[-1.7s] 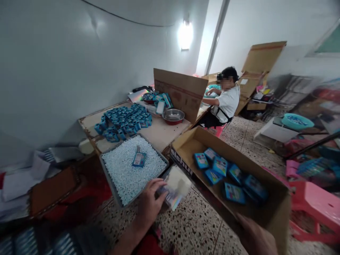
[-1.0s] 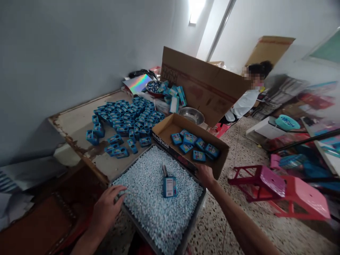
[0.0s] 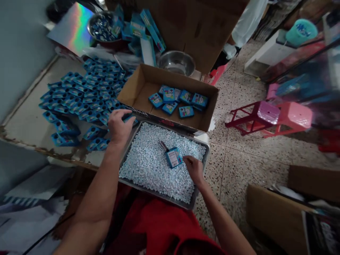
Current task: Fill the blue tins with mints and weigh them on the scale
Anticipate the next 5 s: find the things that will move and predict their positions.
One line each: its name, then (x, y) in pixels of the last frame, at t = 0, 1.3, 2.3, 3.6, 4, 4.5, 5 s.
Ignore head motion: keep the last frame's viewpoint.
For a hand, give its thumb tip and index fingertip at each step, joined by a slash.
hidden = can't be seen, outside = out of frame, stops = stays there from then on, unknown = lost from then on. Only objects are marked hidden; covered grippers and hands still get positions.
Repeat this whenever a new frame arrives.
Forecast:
narrow metal scoop: (164, 147) (192, 177) (168, 159) (169, 161) (165, 159) (164, 158) (190, 161)
blue mint tin: (174, 158) (176, 160) (149, 141) (142, 145) (146, 151) (151, 153) (152, 155)
left hand: (133, 117)/(131, 113) (169, 155)/(179, 158) (146, 140)/(150, 136) (139, 150)/(141, 142) (141, 157)/(146, 150) (146, 161)/(150, 153) (151, 163)/(151, 154)
right hand: (185, 158)/(182, 158) (198, 186)/(199, 185) (179, 165)/(178, 164) (174, 162)/(176, 162) (176, 162)/(176, 158) (176, 159)/(171, 156) (197, 163)/(198, 163)

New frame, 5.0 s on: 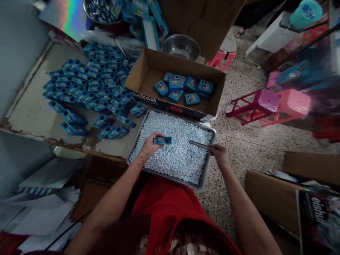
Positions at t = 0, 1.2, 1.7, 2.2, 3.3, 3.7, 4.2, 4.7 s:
narrow metal scoop: (200, 145) (205, 150) (178, 146) (175, 149) (172, 136) (206, 144) (178, 142) (167, 139)
blue mint tin: (162, 140) hidden (94, 128) stops
blue mint tin: (161, 88) (161, 88) (161, 88) (164, 91) (160, 136) (151, 134) (143, 139) (149, 142)
right hand: (207, 145)/(207, 146) (215, 152)/(215, 152) (181, 144)/(181, 146) (183, 148)/(183, 151) (181, 136)/(177, 135) (213, 146)/(213, 146) (183, 139)/(184, 140) (176, 136)/(176, 136)

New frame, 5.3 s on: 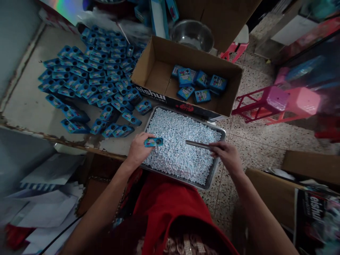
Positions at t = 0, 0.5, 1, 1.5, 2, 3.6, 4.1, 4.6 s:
narrow metal scoop: (198, 145) (182, 147) (173, 137) (176, 136) (187, 145) (169, 146) (203, 144) (184, 141)
blue mint tin: (154, 142) (147, 141) (152, 137) (155, 136) (169, 140) (147, 143) (113, 138) (114, 138)
blue mint tin: (186, 76) (186, 76) (186, 76) (186, 76) (186, 76) (186, 76) (186, 76) (178, 98)
left hand: (152, 146)/(154, 139) (147, 144)/(148, 138) (150, 140)/(156, 134) (154, 139)/(159, 133) (166, 142)/(172, 138) (146, 147)/(147, 140) (117, 141)/(107, 138) unknown
right hand: (209, 149)/(208, 147) (190, 146)/(190, 145) (186, 136)/(186, 136) (191, 138)/(187, 137) (200, 149)/(194, 148) (184, 151)/(179, 149) (209, 146)/(209, 146) (188, 139)/(187, 141)

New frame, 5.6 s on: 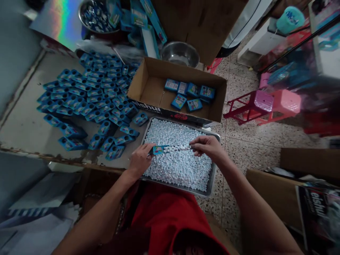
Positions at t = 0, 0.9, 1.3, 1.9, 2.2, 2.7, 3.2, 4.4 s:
narrow metal scoop: (178, 147) (180, 157) (177, 149) (180, 147) (200, 150) (184, 151) (178, 146) (177, 151)
blue mint tin: (158, 149) (148, 147) (154, 149) (161, 148) (150, 147) (156, 148) (160, 149) (159, 153)
left hand: (153, 152)/(155, 145) (150, 153)/(145, 147) (148, 154)/(149, 148) (155, 152)/(157, 146) (153, 153)/(150, 144) (154, 152)/(155, 145) (158, 153)/(161, 146) (158, 157)/(159, 150)
right hand: (190, 145)/(190, 145) (184, 154)/(184, 155) (190, 149)/(190, 148) (192, 145)/(190, 144) (206, 149)/(207, 149) (197, 150)/(196, 149) (190, 144)/(188, 143) (187, 150)/(185, 149)

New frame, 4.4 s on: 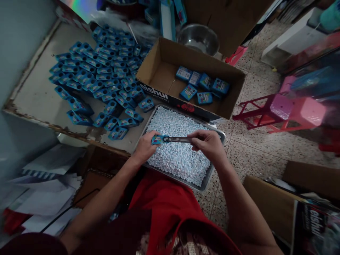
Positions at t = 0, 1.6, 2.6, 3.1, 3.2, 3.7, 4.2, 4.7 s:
narrow metal scoop: (178, 140) (186, 141) (178, 141) (179, 148) (180, 148) (179, 138) (185, 137) (184, 142)
blue mint tin: (159, 140) (135, 127) stops
blue mint tin: (189, 92) (186, 77) (161, 138) (151, 139) (151, 138) (159, 136) (163, 136) (152, 135)
left hand: (158, 144)/(160, 137) (187, 84)/(186, 74) (157, 140)/(160, 135) (151, 144)/(149, 135) (151, 143)/(149, 135) (154, 139)/(158, 132) (160, 138)/(162, 132) (152, 139)/(151, 132)
right hand: (189, 140)/(187, 139) (197, 147)/(195, 147) (189, 141)/(186, 140) (184, 145)/(184, 147) (184, 143)/(183, 146) (193, 138)/(193, 138) (201, 138)/(198, 136) (188, 139)/(188, 140)

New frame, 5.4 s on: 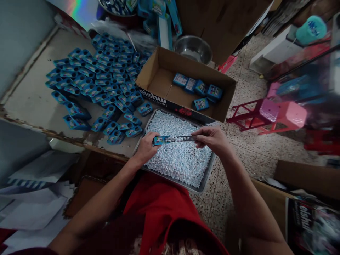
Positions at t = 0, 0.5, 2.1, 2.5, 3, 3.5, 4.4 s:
narrow metal scoop: (180, 139) (189, 145) (188, 155) (177, 147) (184, 148) (187, 154) (187, 143)
blue mint tin: (160, 140) (154, 143) (87, 134) stops
blue mint tin: (201, 104) (201, 104) (201, 104) (201, 104) (201, 104) (201, 100) (165, 138)
left hand: (159, 144)/(160, 138) (155, 148)/(152, 140) (96, 146)/(87, 146) (129, 144)/(129, 145) (180, 115)/(179, 115) (205, 106)/(204, 97) (162, 140)/(169, 137)
right hand: (193, 137)/(192, 136) (197, 146)/(198, 145) (192, 158)/(193, 157) (181, 147)/(182, 147) (193, 152)/(190, 152) (196, 159)/(192, 160) (201, 146)/(198, 146)

